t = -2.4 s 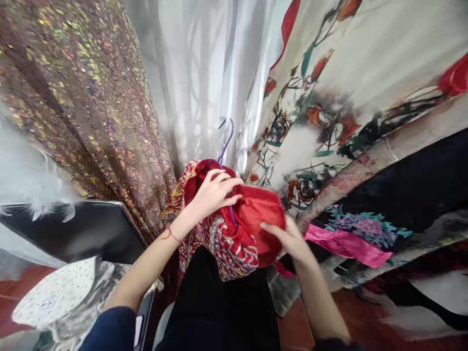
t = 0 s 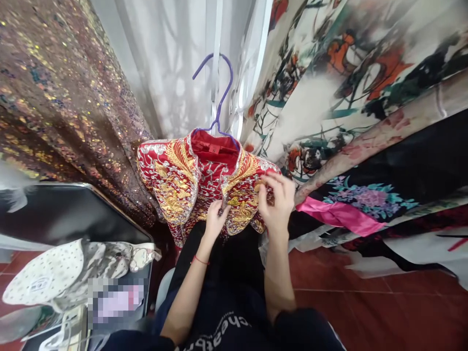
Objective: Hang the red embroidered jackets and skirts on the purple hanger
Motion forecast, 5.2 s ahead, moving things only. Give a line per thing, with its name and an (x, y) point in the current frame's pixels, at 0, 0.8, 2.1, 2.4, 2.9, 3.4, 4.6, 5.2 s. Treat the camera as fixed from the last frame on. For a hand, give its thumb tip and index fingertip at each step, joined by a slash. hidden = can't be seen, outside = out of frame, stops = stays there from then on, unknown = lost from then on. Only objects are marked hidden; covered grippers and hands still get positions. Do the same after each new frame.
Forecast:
red and gold embroidered jacket: (212, 185) (215, 185) (209, 187) (208, 188) (211, 185) (211, 174) (213, 177) (210, 181)
purple hanger: (217, 121) (214, 122) (216, 123) (219, 124) (220, 123) (236, 147) stops
left hand: (230, 207)/(229, 206) (207, 188)/(207, 191) (169, 214)/(170, 224) (214, 219)/(215, 216) (211, 209)/(207, 205) (186, 221)/(187, 224) (205, 264)/(203, 257) (205, 260)/(205, 257)
right hand: (261, 186)/(260, 176) (258, 180)/(264, 182) (242, 168)/(252, 169) (244, 165)/(252, 165) (249, 165)/(258, 156) (224, 229)/(226, 231) (213, 264)/(216, 271) (209, 271)/(213, 273)

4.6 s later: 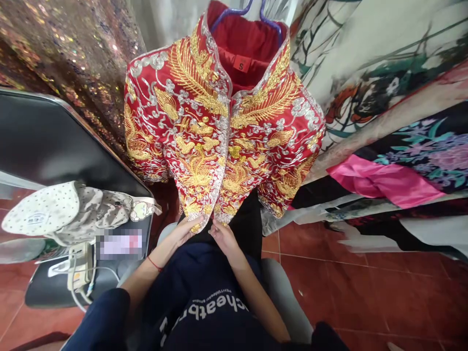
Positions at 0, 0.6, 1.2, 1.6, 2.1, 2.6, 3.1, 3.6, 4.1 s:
left hand: (205, 219)/(203, 213) (204, 216)/(204, 213) (206, 216)/(207, 213) (210, 219)/(210, 215) (215, 224)/(211, 218) (206, 217)/(204, 212) (208, 220)/(207, 211) (211, 224)/(208, 212) (211, 224)/(206, 216)
right hand: (214, 220)/(215, 227) (209, 225)/(212, 227) (211, 224)/(215, 229) (214, 223)/(217, 226) (217, 222)/(219, 234) (202, 226)/(206, 240) (210, 221)/(211, 225) (211, 218)/(211, 227) (219, 203)/(218, 209)

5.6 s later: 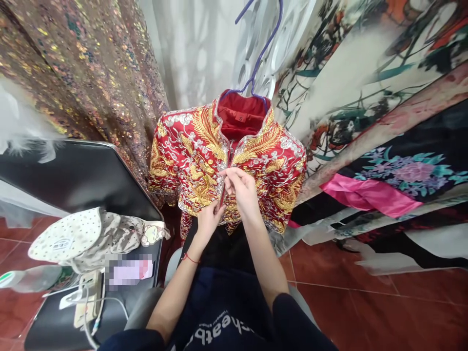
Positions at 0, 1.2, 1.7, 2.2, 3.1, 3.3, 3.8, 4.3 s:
red and gold embroidered jacket: (227, 164) (227, 162) (229, 166) (229, 165) (228, 153) (227, 160) (234, 164) (234, 163)
left hand: (224, 206)/(218, 214) (221, 195)/(221, 195) (226, 132)/(226, 132) (226, 131)/(228, 134) (177, 96)/(174, 101) (183, 108)/(180, 118) (172, 119)/(171, 138) (173, 118)/(176, 132)
right hand: (226, 169)/(222, 177) (228, 140)/(224, 157) (229, 142)/(226, 148) (229, 141)/(229, 158) (298, 125)/(292, 132) (287, 132)/(288, 146) (302, 138)/(304, 157) (302, 139)/(302, 157)

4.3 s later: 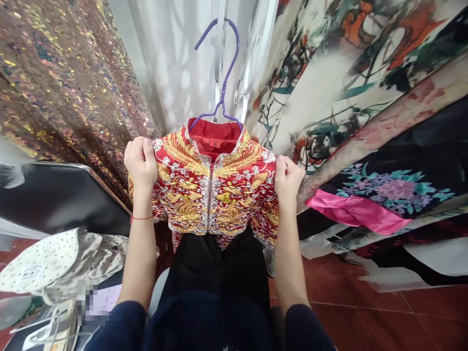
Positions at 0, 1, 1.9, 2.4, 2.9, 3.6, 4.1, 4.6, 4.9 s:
left hand: (147, 140)/(154, 153) (154, 146)/(161, 155) (155, 148)/(162, 155) (155, 148)/(163, 155) (155, 149)/(163, 154) (211, 209)/(205, 215) (203, 223)/(200, 230) (191, 219)/(190, 224) (190, 215)/(194, 238)
right hand: (280, 157)/(283, 175) (218, 174)/(217, 177) (217, 175)/(217, 170) (216, 161)/(204, 171) (212, 165)/(210, 183) (206, 224)/(206, 238) (199, 236)/(201, 236) (207, 230)/(207, 239) (238, 169)/(245, 161)

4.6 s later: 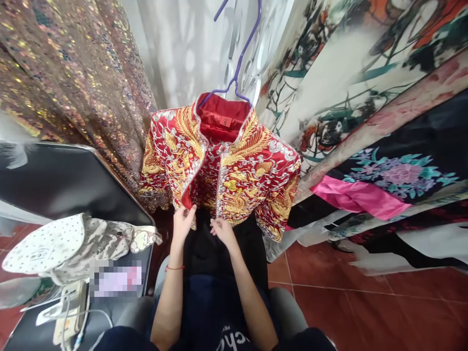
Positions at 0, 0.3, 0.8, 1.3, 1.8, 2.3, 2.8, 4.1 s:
red and gold embroidered jacket: (221, 164) (221, 166) (217, 167) (237, 166) (255, 184) (279, 188) (356, 190) (243, 227)
red embroidered skirt: (208, 183) (208, 183) (208, 183) (208, 183) (202, 183) (206, 185) (208, 180) (206, 172)
purple hanger: (235, 79) (235, 79) (232, 84) (230, 85) (229, 86) (225, 84) (236, 85) (225, 90)
left hand: (196, 205)/(194, 210) (195, 201)/(198, 223) (181, 168)/(189, 157) (144, 94)/(155, 104) (166, 127)/(153, 137) (162, 127)/(147, 135) (171, 129)/(156, 136) (218, 219)/(213, 227)
right hand: (211, 216)/(211, 225) (250, 151)/(256, 144) (245, 131)/(252, 138) (245, 133)/(251, 143) (261, 143)/(263, 152) (296, 149)/(293, 159) (327, 167)/(317, 170) (296, 181)/(289, 186)

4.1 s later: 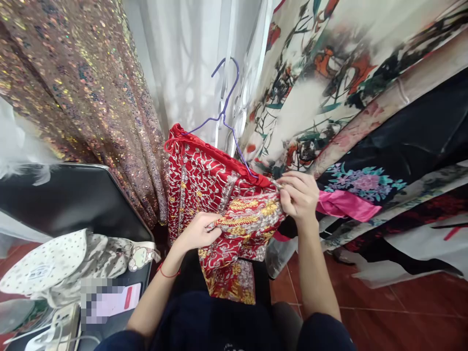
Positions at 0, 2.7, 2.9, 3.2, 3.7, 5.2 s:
red and gold embroidered jacket: (240, 232) (5, 161) (27, 196) (56, 185) (22, 192) (73, 181)
red embroidered skirt: (205, 185) (205, 185) (205, 185) (205, 185) (205, 185) (214, 188)
right hand: (281, 190)/(277, 195) (105, 170)/(94, 175) (86, 231)/(83, 233) (103, 228)/(96, 230) (55, 197)/(52, 164) (218, 183)/(221, 178)

